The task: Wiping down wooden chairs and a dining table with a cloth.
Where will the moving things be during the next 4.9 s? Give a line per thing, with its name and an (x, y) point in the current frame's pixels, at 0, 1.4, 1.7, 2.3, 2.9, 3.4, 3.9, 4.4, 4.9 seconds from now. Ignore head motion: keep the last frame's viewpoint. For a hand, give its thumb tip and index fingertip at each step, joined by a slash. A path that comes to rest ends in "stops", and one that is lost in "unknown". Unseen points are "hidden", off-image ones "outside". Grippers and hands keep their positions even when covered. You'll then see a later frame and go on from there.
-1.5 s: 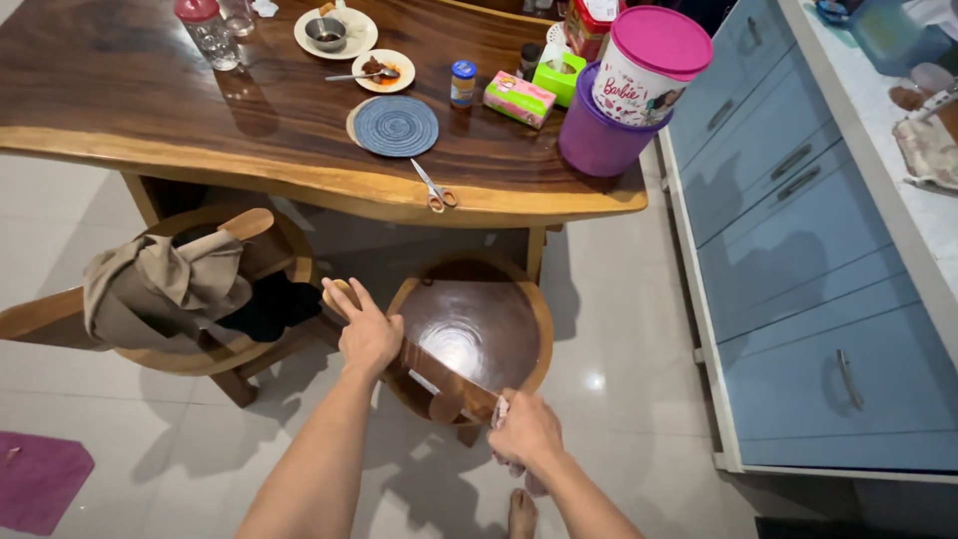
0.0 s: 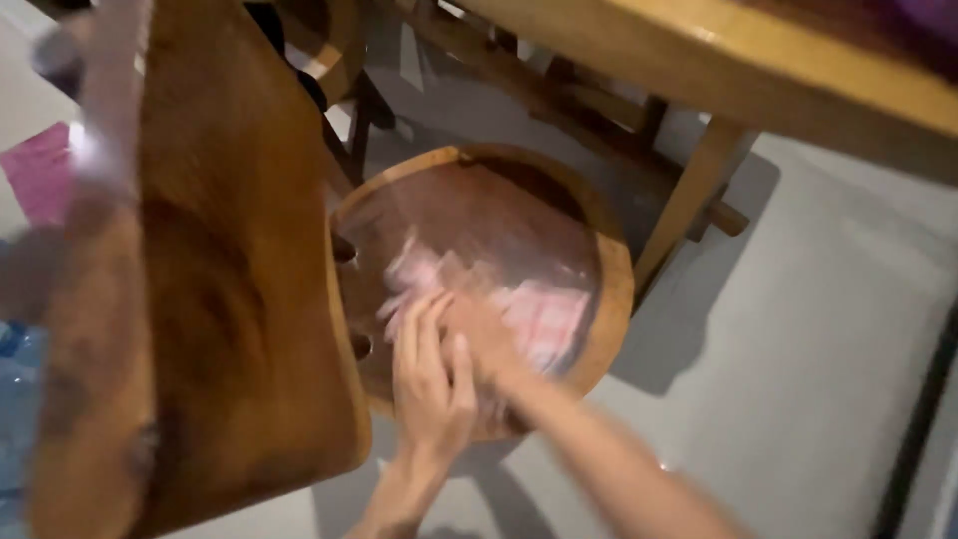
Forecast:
pink and white checked cloth: (501, 311) (607, 266) (486, 225) (561, 282) (486, 215) (445, 264) (523, 428) (605, 356) (522, 452)
left hand: (463, 344)/(447, 303) (461, 314)/(428, 260) (495, 336)/(443, 265) (493, 353)/(483, 287) (492, 348)/(480, 283) (478, 363)/(486, 325) (412, 382)/(440, 365) (393, 416)/(401, 367) (378, 424)/(391, 378)
right hand: (444, 317)/(425, 285) (551, 252)/(569, 242) (407, 226)/(395, 204) (500, 318)/(479, 300) (406, 219)/(394, 182) (367, 300)/(344, 272) (418, 452)/(408, 404) (505, 316)/(513, 274) (470, 459)/(477, 410)

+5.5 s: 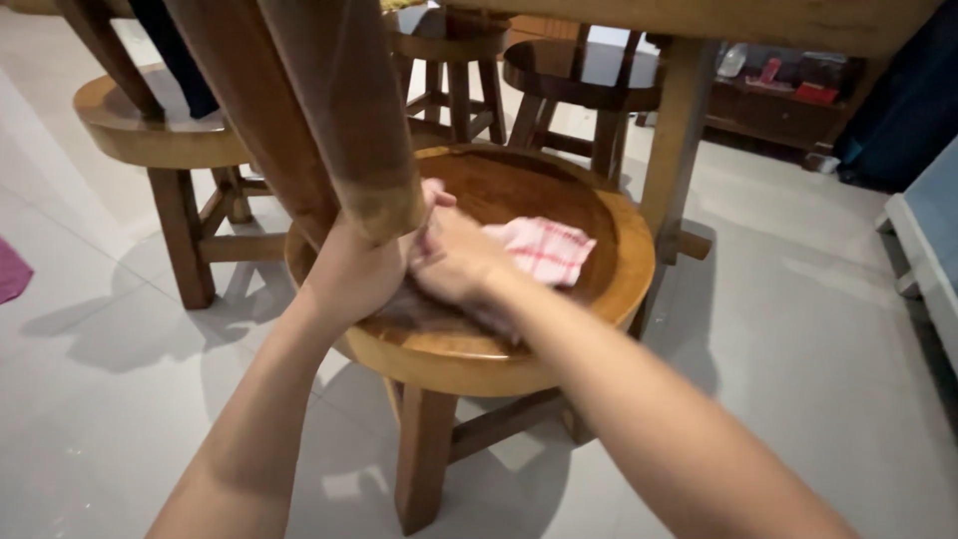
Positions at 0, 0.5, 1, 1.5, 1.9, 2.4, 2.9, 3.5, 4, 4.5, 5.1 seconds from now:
pink and white checked cloth: (531, 252) (628, 241) (510, 329) (266, 263) (435, 359) (637, 229) (649, 264) (607, 169) (704, 238) (639, 192) (457, 172)
left hand: (416, 220)/(442, 201) (423, 217)/(440, 206) (217, 221)/(268, 258) (83, 196)/(150, 214) (300, 227)/(306, 238) (504, 222)/(508, 229) (572, 245)/(562, 213) (594, 214)/(587, 184) (584, 190)/(575, 170) (562, 143)/(556, 127) (579, 157)/(581, 177)
right hand: (413, 236)/(419, 245) (584, 223)/(569, 211) (437, 368)/(413, 336) (221, 265)/(218, 207) (341, 385)/(327, 372) (630, 218)/(623, 199) (659, 284)/(640, 250) (599, 191)/(599, 173) (672, 243)/(650, 229) (583, 179)/(555, 172) (382, 208)/(365, 185)

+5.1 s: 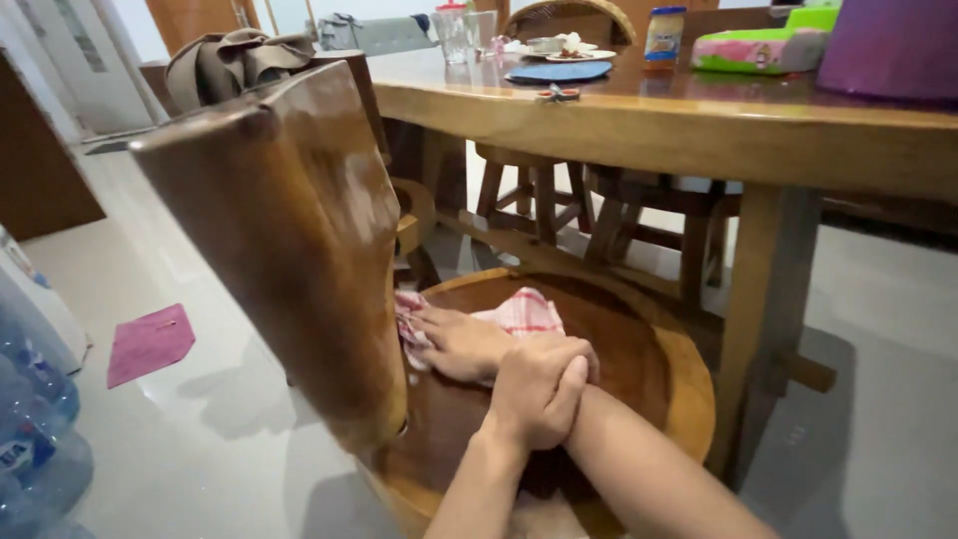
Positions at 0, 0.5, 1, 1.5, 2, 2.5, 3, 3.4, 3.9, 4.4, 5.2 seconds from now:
pink and white checked cloth: (491, 319) (645, 377) (262, 18) (340, 92) (45, 148) (236, 293) (203, 203) (262, 117) (352, 224) (332, 261) (380, 529)
left hand: (574, 354)/(584, 367) (258, 207)/(287, 186) outside/(153, 39) (56, 37)/(183, 66) (25, 161)/(7, 55) (57, 303)/(125, 248) (13, 310)/(104, 246) (42, 310)/(118, 250) (76, 323)/(137, 271) (92, 326)/(151, 278) (140, 339)/(193, 297)
right hand: (416, 353)/(406, 329) (560, 365)/(539, 338) (294, 67)/(264, 14) (326, 101)/(305, 85) (38, 178)/(7, 63) (127, 244)/(63, 121) (79, 170)/(45, 66) (143, 50)/outside (323, 204)/(300, 148) (264, 294)/(268, 253) outside

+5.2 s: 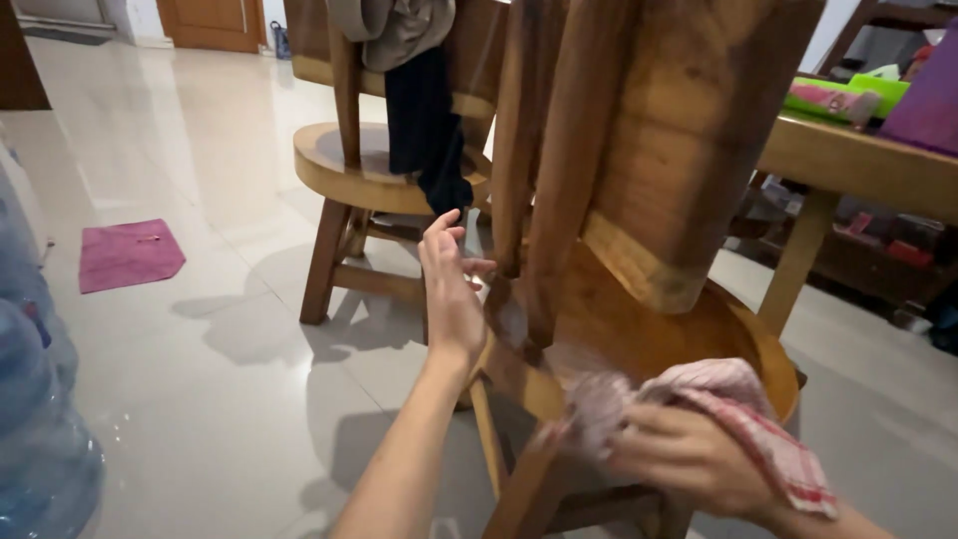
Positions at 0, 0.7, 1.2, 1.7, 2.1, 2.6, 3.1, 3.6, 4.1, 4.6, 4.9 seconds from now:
pink and white checked cloth: (696, 412) (543, 340) (817, 419) (791, 480) (817, 426) (762, 314) (718, 482) (733, 482) (709, 477) (692, 474) (650, 535)
left hand: (438, 238)/(458, 213) (521, 245)/(493, 221) (663, 332)/(646, 309) (751, 388)/(744, 370) (722, 320)/(716, 355) (761, 356)/(739, 341) (758, 354)/(738, 342) (760, 353)/(736, 342) (754, 351)/(730, 342) (752, 346)/(731, 341) (760, 345)/(735, 337)
right hand: (633, 459)/(606, 425) (474, 410)/(455, 380) (737, 436)/(723, 389) (699, 505)/(683, 464) (771, 454)/(766, 421) (778, 311)/(759, 298) (687, 487)/(688, 468) (698, 440)/(723, 407) (682, 478)/(702, 446) (685, 516)/(679, 498) (614, 537)/(598, 507)

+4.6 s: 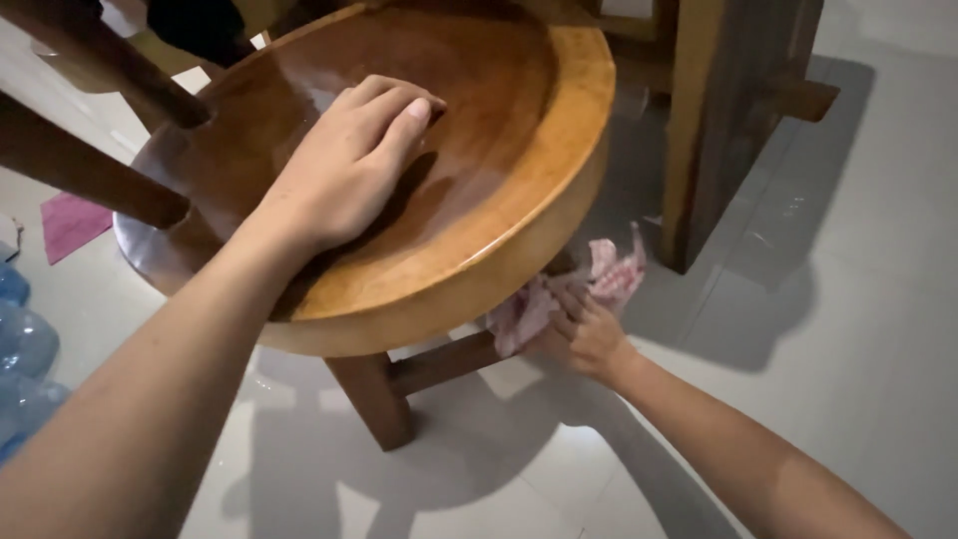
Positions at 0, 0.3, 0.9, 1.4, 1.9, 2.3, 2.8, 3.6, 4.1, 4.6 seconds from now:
pink and white checked cloth: (566, 295) (497, 376) (446, 379) (460, 371) (386, 403) (378, 287) (335, 255) (332, 267) (357, 317) (122, 363)
left hand: (417, 108)/(433, 106) (425, 101)/(436, 98) (317, 44)/(375, 74) (195, 462)/(196, 466) (198, 367)/(212, 329) (175, 363)/(185, 333) (196, 352)/(207, 329) (191, 342)/(201, 323) (72, 263)/(39, 225) outside
right hand: (553, 346)/(547, 327) (445, 389)/(431, 360) (410, 391)/(405, 381) (451, 409)/(455, 388) (341, 429)/(343, 403) (348, 292)/(355, 255) (304, 259)/(298, 220) (289, 220)/(297, 196) (340, 359)/(347, 316) (142, 375)/(67, 341)

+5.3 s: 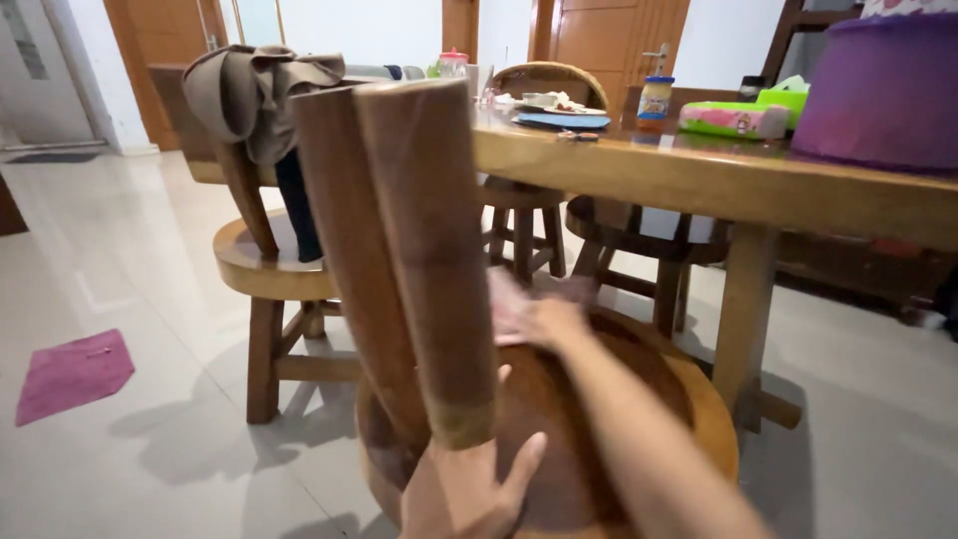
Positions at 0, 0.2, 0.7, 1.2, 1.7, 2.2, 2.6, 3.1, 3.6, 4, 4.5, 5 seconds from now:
pink and white checked cloth: (524, 304) (482, 298) (531, 468) (485, 390) (610, 369) (486, 395) (660, 436) (606, 348) (575, 297) (647, 365) (707, 518) outside
left hand: (536, 440)/(496, 365) (523, 423)/(497, 349) (512, 473)/(513, 426) (413, 420)/(382, 394) (433, 385)/(407, 339) (427, 387)/(404, 364) (418, 383)/(404, 361) (426, 379)/(406, 364) (481, 415)/(471, 387) (534, 441)/(564, 398) (569, 440)/(563, 417) (745, 414)/(705, 384)
right hand: (522, 327)/(535, 326) (450, 353)/(447, 318) (582, 512)/(564, 489) (463, 423)/(461, 402) (624, 359)/(631, 334) (485, 407)/(474, 374) (661, 437)/(638, 388) (478, 324)/(475, 300) (595, 287)/(620, 298) (683, 358)/(671, 374) (765, 529)/(789, 477) outside

